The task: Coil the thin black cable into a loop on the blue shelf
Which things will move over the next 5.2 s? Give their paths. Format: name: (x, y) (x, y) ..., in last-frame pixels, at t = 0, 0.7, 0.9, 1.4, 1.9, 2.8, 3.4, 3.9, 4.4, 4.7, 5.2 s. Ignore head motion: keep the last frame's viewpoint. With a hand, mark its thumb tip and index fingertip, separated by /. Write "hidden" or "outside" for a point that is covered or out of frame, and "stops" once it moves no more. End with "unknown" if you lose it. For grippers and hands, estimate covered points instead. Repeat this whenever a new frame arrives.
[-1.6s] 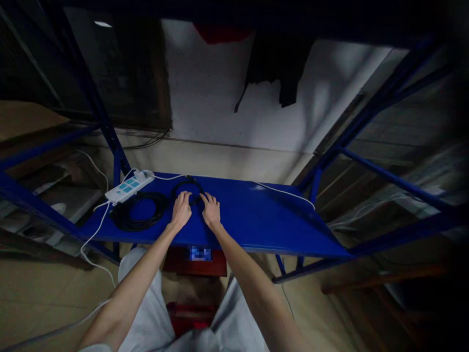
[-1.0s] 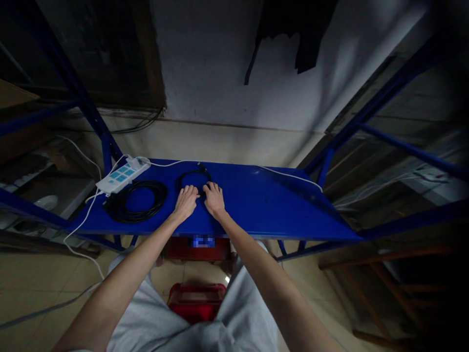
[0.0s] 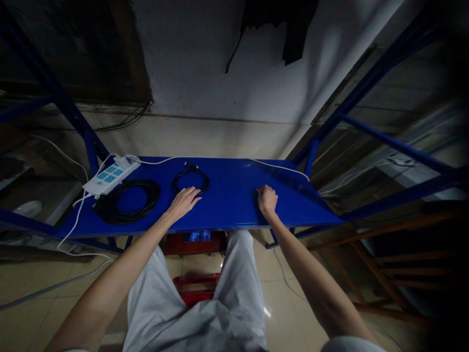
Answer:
small black cable tie: hidden (257, 188) (256, 189) (233, 191) (207, 185) (202, 194) (200, 192) (193, 196) (196, 196) (195, 195) (191, 192)
left hand: (200, 197)/(201, 191) (201, 197)/(196, 196) (200, 197)/(195, 198) (197, 194)/(189, 198) (194, 194)/(196, 188) (195, 198)/(190, 193) (195, 200)/(193, 198) (192, 199)/(193, 197) (193, 200)/(195, 199) (192, 199)/(193, 198) (189, 195)/(189, 196)
right hand: (260, 188)/(261, 190) (259, 188)/(260, 190) (258, 188)/(257, 190) (234, 192)/(233, 192) (209, 183)/(208, 186) (206, 186)/(206, 187) (205, 186)/(204, 187) (195, 193)/(193, 194) (198, 191)/(197, 193) (196, 194)/(197, 196) (193, 189)/(191, 190)

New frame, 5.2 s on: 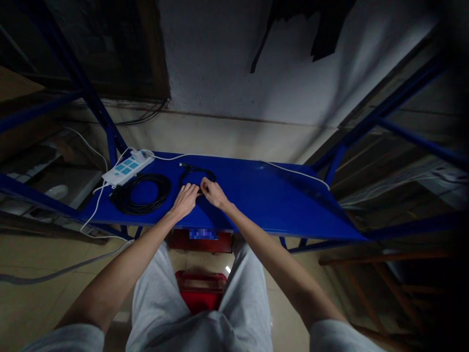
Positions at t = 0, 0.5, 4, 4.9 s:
left hand: (198, 193)/(199, 194) (199, 193)/(199, 194) (209, 197)/(208, 195) (206, 193)/(205, 195)
right hand: (203, 188)/(201, 188) (204, 198)/(199, 184) (241, 184)/(236, 174) (204, 191)/(205, 193)

